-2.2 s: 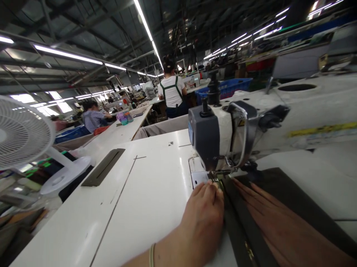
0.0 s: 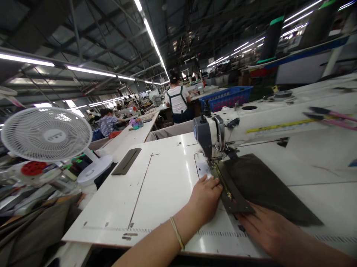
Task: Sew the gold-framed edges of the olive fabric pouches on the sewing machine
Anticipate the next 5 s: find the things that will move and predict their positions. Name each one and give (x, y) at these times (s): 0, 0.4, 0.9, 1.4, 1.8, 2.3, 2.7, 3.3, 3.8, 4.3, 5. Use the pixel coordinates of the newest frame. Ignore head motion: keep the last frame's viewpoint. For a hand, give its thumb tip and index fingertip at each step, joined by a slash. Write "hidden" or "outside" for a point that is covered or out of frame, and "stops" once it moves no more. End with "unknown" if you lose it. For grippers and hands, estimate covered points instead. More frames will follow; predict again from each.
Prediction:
olive fabric pouch with gold zipper: (255, 185) (255, 181) (247, 169) (242, 164) (241, 157) (230, 176) (236, 178) (231, 178) (239, 164) (242, 164) (239, 157)
left hand: (221, 194)/(224, 188) (221, 187)/(223, 184) (219, 178)/(221, 174) (210, 174)/(217, 172) (214, 175)/(219, 178) (217, 181)/(220, 179) (220, 178)/(222, 178) (217, 180)/(225, 179) (215, 184)/(221, 180) (219, 184)/(223, 181) (215, 174)/(216, 173)
right hand: (250, 220)/(232, 215) (248, 213)/(230, 211) (238, 192)/(223, 193) (228, 181)/(219, 183) (221, 174)/(218, 173) (225, 165)/(225, 172) (224, 162)/(226, 166) (224, 157)/(228, 161) (230, 187)/(224, 185) (229, 186)/(227, 191) (232, 173)/(221, 172)

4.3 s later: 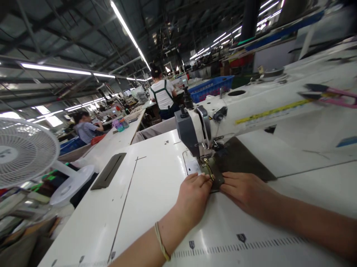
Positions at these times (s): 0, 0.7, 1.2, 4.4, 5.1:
olive fabric pouch with gold zipper: (233, 160) (229, 153) (230, 151) (251, 189) (242, 202)
left hand: (211, 186)/(215, 182) (205, 176)/(207, 173) stops
right hand: (221, 188)/(221, 193) (224, 172)/(212, 172) (224, 169)/(215, 170) (231, 157)/(233, 161) (215, 172)/(210, 169)

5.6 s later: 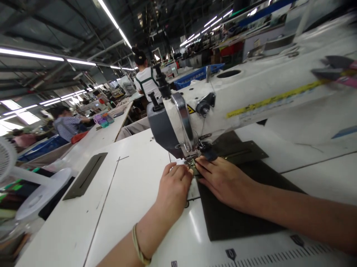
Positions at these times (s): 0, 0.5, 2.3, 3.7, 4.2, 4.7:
olive fabric pouch with gold zipper: (243, 211) (238, 209) (231, 235) (246, 200) (246, 207) (239, 206)
left hand: (191, 176)/(195, 174) (192, 173)/(194, 174) (195, 206)/(198, 201) (197, 191)/(199, 195) (193, 208)/(196, 215) (195, 200)/(198, 188)

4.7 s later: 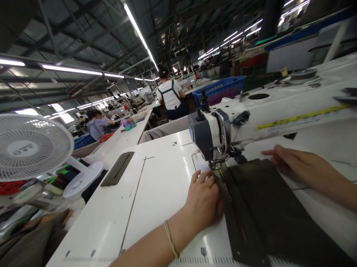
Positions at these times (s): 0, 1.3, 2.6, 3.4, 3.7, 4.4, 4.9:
olive fabric pouch with gold zipper: (268, 208) (266, 218) (265, 213) (273, 195) (273, 192) (255, 175) (243, 187)
left hand: (222, 197)/(224, 188) (217, 194)/(218, 180) (218, 190)/(227, 183) (226, 202)/(234, 198) (226, 201)/(233, 196) (216, 181)/(222, 179) (217, 192)/(224, 179)
right hand: (268, 151)/(261, 159) (234, 186)/(226, 176) (237, 184)/(223, 173) (261, 233)/(243, 226) (260, 229)/(242, 225) (241, 198)/(225, 196) (227, 169)/(229, 171)

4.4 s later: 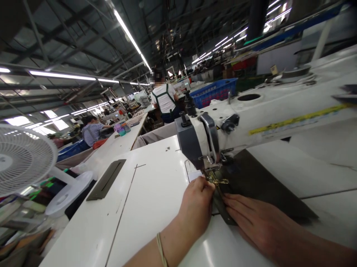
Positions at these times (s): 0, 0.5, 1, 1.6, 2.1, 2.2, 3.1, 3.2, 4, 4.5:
olive fabric pouch with gold zipper: (251, 185) (240, 199) (236, 202) (247, 176) (242, 169) (244, 173) (244, 167) (243, 168) (242, 165) (241, 165)
left hand: (210, 193)/(216, 190) (211, 206)/(218, 190) (213, 206)/(218, 191) (212, 197)/(221, 193) (208, 194)/(215, 188) (211, 201)/(215, 191) (210, 193)/(213, 196) (214, 200)/(217, 198) (212, 187)/(215, 188) (213, 187)/(212, 189)
right hand: (238, 215)/(220, 211) (221, 178)/(224, 180) (220, 179)/(219, 178) (234, 213)/(217, 194) (228, 200)/(216, 186) (230, 204)/(218, 188) (230, 193)/(216, 192) (231, 199)/(217, 195) (225, 184)/(212, 183) (222, 181)/(211, 182)

